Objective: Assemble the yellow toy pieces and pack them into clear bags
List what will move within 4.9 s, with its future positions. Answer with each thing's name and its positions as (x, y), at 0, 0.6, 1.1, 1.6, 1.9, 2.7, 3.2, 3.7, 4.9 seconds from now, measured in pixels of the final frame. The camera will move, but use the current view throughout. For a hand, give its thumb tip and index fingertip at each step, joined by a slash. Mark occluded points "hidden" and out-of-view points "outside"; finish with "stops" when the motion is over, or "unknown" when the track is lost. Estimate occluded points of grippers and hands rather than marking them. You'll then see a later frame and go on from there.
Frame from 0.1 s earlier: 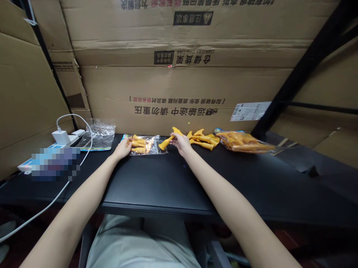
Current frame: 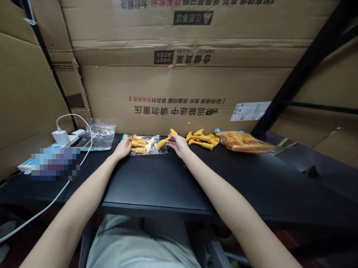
clear plastic bag with colorful header holding yellow toy pieces: (145, 145) (145, 146) (146, 147) (147, 147) (147, 147) (147, 148) (147, 149) (145, 149) (149, 158)
yellow toy piece: (166, 141) (160, 143) (159, 148) (158, 150) (154, 151) hidden hidden hidden hidden
left hand: (131, 144)/(133, 141) (131, 142)/(133, 141) (135, 141)/(137, 143) (138, 140)/(137, 142) (136, 138)/(137, 140) (134, 141)/(135, 140) (133, 143)/(138, 142) (134, 141)/(138, 140) (136, 140)/(137, 142)
right hand: (170, 135)/(171, 135) (165, 143)/(164, 139) (159, 148)/(159, 142) (157, 146)/(163, 149) (156, 150)/(159, 150) (162, 153)/(163, 156) (159, 149)/(162, 151) (161, 146)/(165, 148) (162, 142)/(163, 144)

